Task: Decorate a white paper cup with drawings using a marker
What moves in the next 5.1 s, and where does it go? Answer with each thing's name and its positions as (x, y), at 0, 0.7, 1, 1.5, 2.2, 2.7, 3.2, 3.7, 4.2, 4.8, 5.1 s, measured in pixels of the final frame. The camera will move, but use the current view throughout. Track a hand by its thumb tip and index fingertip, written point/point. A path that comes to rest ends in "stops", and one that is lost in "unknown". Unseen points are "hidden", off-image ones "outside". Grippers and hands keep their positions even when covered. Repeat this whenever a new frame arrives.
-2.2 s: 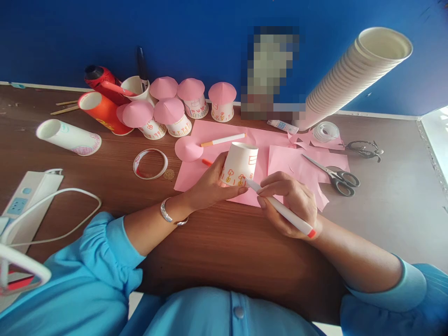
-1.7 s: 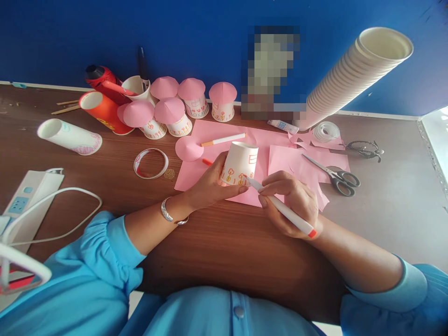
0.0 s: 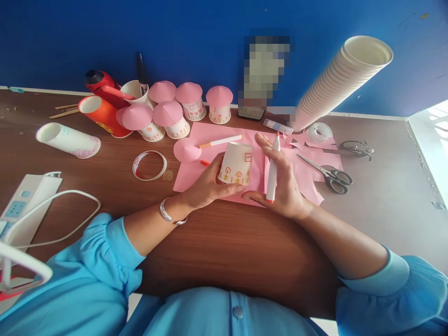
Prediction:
white marker with red end: (273, 170) (275, 173) (280, 172) (279, 171) (276, 169) (291, 163) (284, 164) (287, 167) (291, 175) (297, 187) (294, 198)
left hand: (247, 188)/(242, 160) (247, 189)/(242, 160) (234, 187)/(248, 174) (238, 184)/(250, 164) (239, 187)/(244, 163) (229, 177)/(245, 159) (236, 179)/(243, 157) (237, 181)/(240, 157) (238, 188)/(237, 155) (242, 192)/(241, 154) (244, 193)/(244, 157)
right hand: (240, 198)/(260, 149) (244, 187)/(264, 151) (244, 195)/(268, 147) (242, 193)/(269, 146) (246, 186)/(267, 145) (265, 170)/(281, 136) (258, 173)/(272, 140) (267, 171)/(270, 142) unknown

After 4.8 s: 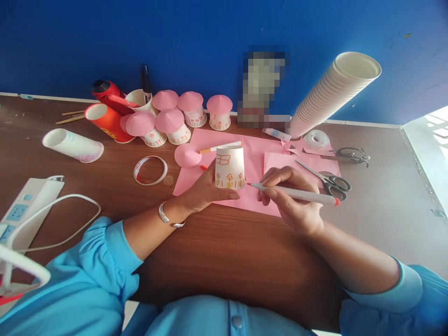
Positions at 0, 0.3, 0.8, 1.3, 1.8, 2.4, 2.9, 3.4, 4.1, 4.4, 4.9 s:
white marker with red end: (294, 193) (292, 204) (286, 207) (284, 206) stops
left hand: (241, 197)/(241, 159) (243, 198)/(243, 162) (244, 202)/(243, 166) (245, 202)/(244, 166) (245, 203)/(244, 165) (246, 204)/(245, 165) (245, 203)/(245, 165) (245, 203)/(243, 169) stops
right hand: (264, 189)/(268, 193) (258, 195)/(262, 198) (255, 198)/(257, 200) stops

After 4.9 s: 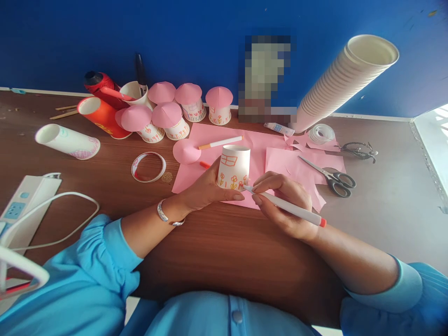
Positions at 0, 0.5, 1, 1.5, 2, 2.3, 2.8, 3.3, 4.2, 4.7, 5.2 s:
white marker with red end: (285, 205) (297, 199) (298, 198) (294, 200) (291, 201) (288, 201) (288, 201) (289, 201) (275, 180) (275, 184) (291, 209)
left hand: (246, 199)/(242, 167) (240, 190)/(244, 162) (240, 188)/(246, 169) (242, 188)/(245, 171) (242, 188)/(245, 174) (242, 189)/(246, 176) (243, 189)/(247, 177) (242, 188)/(246, 176) (235, 196)/(251, 177) (247, 199)/(246, 168) (244, 192)/(242, 162)
right hand: (254, 195)/(257, 199) (265, 188)/(267, 191) (266, 188)/(268, 192) (261, 188)/(264, 192) (259, 190)/(261, 193) (258, 191)/(260, 193) (257, 190)/(259, 193) (258, 189)/(261, 194) (242, 203)/(258, 159) (244, 199)/(260, 160) (266, 197)/(261, 193)

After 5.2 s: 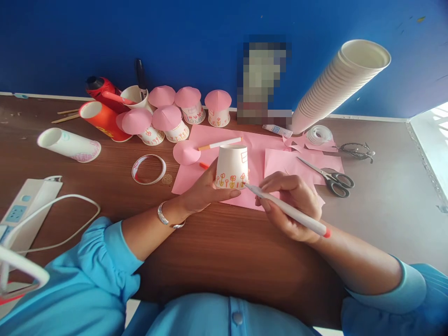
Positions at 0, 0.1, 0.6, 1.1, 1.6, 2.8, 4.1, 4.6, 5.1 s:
white paper cup with flower and window drawings: (232, 167) (232, 167) (233, 169) (233, 169) (233, 168) (233, 165) (233, 168) (234, 167) (240, 177)
white marker with red end: (288, 209) (287, 211) (282, 211) (281, 211) (282, 211) (292, 204) (287, 206) (300, 190) (276, 180)
left hand: (243, 193)/(241, 164) (244, 194)/(242, 163) (244, 198)/(242, 164) (243, 197)/(242, 165) (242, 195)/(241, 163) (237, 188)/(243, 163) (238, 191)/(244, 161) (236, 190)/(243, 162) (240, 205)/(252, 170)
right hand: (264, 198)/(259, 193) (260, 201)/(259, 202) (259, 200)/(257, 203) (258, 200)/(257, 203) (258, 200)/(257, 202) (266, 193)/(267, 197) (261, 195)/(261, 199) (277, 191)/(272, 171) (242, 204)/(255, 162)

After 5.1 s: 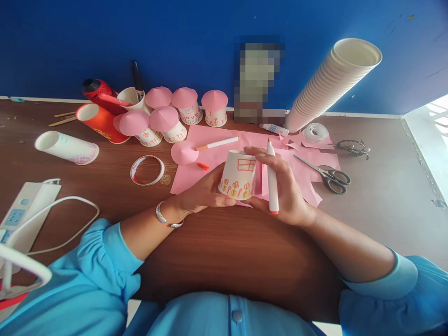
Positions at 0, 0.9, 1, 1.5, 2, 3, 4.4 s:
white paper cup with flower and window drawings: (237, 175) (230, 166) stops
white marker with red end: (272, 178) (289, 198) (284, 200) (279, 205) (278, 203) (289, 201) (297, 191)
left hand: (238, 204)/(249, 169) (241, 190)/(237, 161) (241, 190)/(237, 162) (241, 192)/(236, 164) (241, 193)/(236, 163) (241, 190)/(235, 161) (240, 193)/(237, 167)
right hand: (239, 202)/(251, 160) (258, 194)/(260, 194) (256, 195)/(258, 195) (252, 197)/(253, 198) (254, 195)/(253, 196) (263, 194)/(260, 192) (262, 189)/(259, 168)

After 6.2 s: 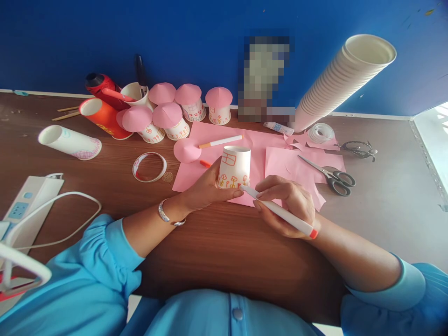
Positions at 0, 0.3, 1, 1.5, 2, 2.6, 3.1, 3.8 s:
white marker with red end: (280, 211) (280, 209) (280, 210) (290, 205) (291, 202) (286, 202) stops
left hand: (245, 193)/(240, 168) (245, 193)/(239, 169) (245, 192)/(239, 167) (244, 190)/(239, 160) (237, 182)/(242, 158) (238, 185)/(243, 164) stops
right hand: (256, 201)/(259, 204) (258, 199)/(260, 202) (257, 200)/(259, 204) (264, 196)/(269, 199) (266, 192)/(270, 197) (262, 194)/(266, 197) stops

